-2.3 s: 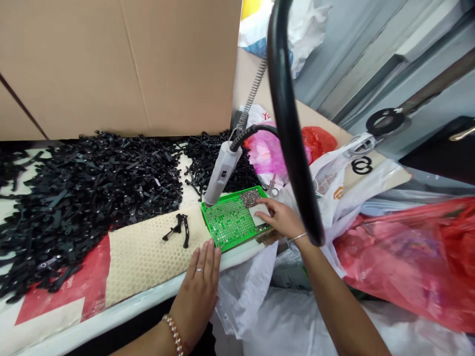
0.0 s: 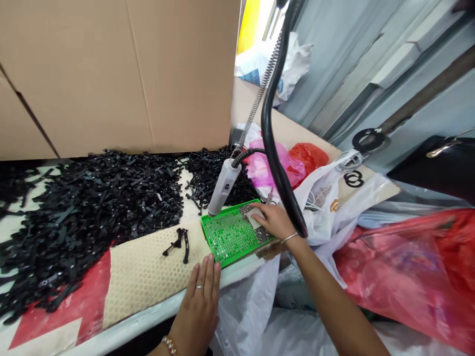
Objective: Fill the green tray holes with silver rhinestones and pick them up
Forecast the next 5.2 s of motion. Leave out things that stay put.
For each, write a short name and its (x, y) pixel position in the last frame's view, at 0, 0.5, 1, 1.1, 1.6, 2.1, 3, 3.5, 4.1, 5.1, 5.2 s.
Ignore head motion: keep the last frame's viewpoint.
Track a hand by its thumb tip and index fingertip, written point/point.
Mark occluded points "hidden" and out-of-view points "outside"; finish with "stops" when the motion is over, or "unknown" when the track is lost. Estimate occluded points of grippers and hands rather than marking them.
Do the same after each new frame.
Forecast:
small white plastic scraper card: (256, 218) (257, 212) (248, 212) (251, 214) (267, 224) (270, 226) (263, 215) (254, 211) (235, 239) (229, 262) (217, 274)
left hand: (219, 301)/(220, 265) (218, 300)/(219, 266) (219, 302)/(219, 267) (218, 301)/(220, 267) (219, 308)/(219, 268) (218, 305)/(219, 267) (221, 311)/(219, 268) (221, 310)/(219, 268) (222, 311)/(219, 266) (233, 301)/(227, 271) (223, 283)/(227, 282)
right hand: (251, 216)/(248, 206) (255, 210)/(250, 201) (249, 209)/(244, 199) (253, 208)/(247, 199) (267, 221)/(262, 212) (265, 223)/(261, 213) (257, 211)/(254, 203) (253, 204)/(256, 198) (232, 234)/(234, 227) (230, 252)/(229, 238) (227, 255)/(221, 241)

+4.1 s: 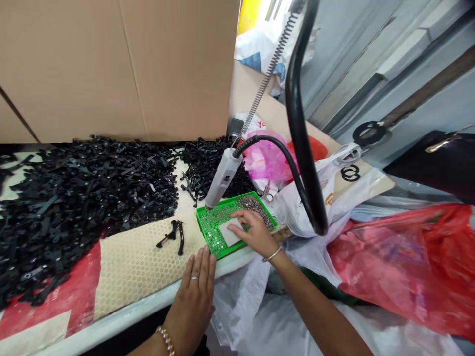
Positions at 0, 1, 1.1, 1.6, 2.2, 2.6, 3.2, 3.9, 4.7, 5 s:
small white plastic scraper card: (232, 231) (225, 254) (213, 266) (138, 284) (94, 332) (129, 275) (159, 262) (161, 265) (156, 269) (164, 271)
left hand: (217, 300)/(215, 258) (229, 292)/(223, 263) (220, 275)/(223, 274) (125, 298)/(151, 283) (104, 346)/(114, 332) (131, 288)/(137, 281) (159, 274)/(158, 276) (163, 269)/(163, 277) (158, 274)/(153, 292) (160, 272)/(152, 300)
right hand: (229, 227)/(230, 219) (227, 245)/(225, 230) (223, 248)/(218, 234) unknown

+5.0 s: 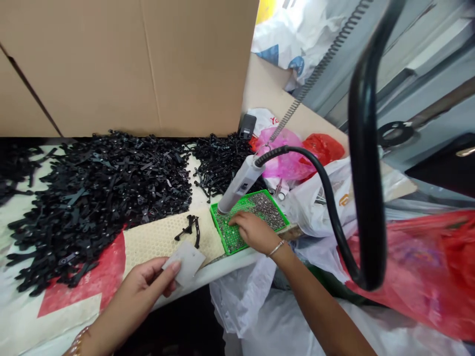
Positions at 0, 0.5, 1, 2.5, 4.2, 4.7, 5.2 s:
small white plastic scraper card: (185, 263) (183, 261) (179, 265) (229, 225) (256, 225) (246, 229) hidden
left hand: (183, 264)/(174, 289) (176, 265)/(174, 290) (172, 269)/(173, 292) (231, 272)/(234, 253) stops
right hand: (241, 227)/(228, 226) (245, 244)/(232, 248) (248, 240)/(234, 243) (231, 224)/(230, 222) (253, 226)/(257, 228) (245, 229)/(251, 230) unknown

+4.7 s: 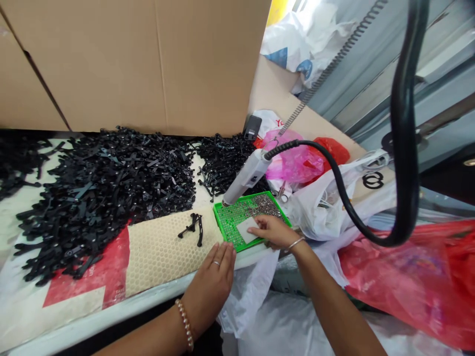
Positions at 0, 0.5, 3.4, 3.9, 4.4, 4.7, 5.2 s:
small white plastic scraper card: (249, 229) hidden hidden (239, 221) (229, 214) stops

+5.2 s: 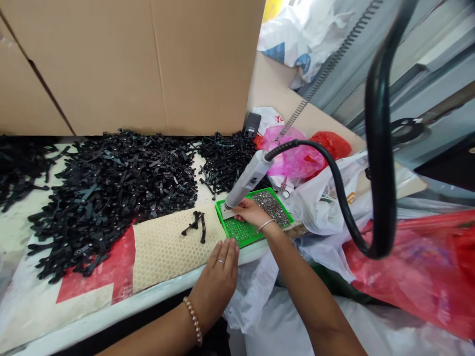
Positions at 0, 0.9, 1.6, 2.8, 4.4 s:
small white plastic scraper card: (233, 211) (232, 209) (232, 213) (261, 216) (250, 221)

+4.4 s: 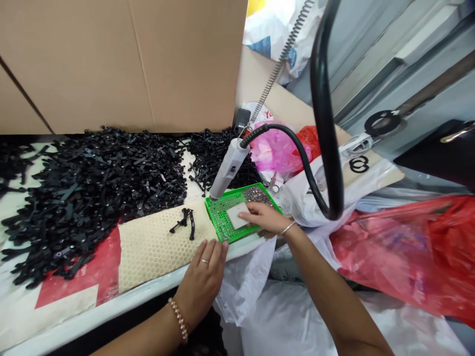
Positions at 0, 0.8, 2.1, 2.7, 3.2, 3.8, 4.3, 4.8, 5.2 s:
small white plastic scraper card: (239, 216) (249, 213) (230, 225) (235, 220) (229, 211) (233, 231) (208, 250) (195, 251) (198, 251)
left hand: (221, 268)/(227, 245) (223, 272)/(225, 249) (222, 273)/(226, 247) (223, 273)/(227, 247) (222, 273)/(226, 248) (228, 251)/(224, 236) (211, 259)/(197, 252) (192, 261)/(182, 255) (199, 259)/(188, 253)
right hand: (235, 219)/(240, 222) (248, 213)/(256, 218) (231, 226)/(238, 229) (235, 219)/(242, 223) (228, 211)/(230, 211) (234, 232)/(231, 213) (289, 216)/(284, 211) (284, 214)/(280, 214) (285, 216)/(283, 219)

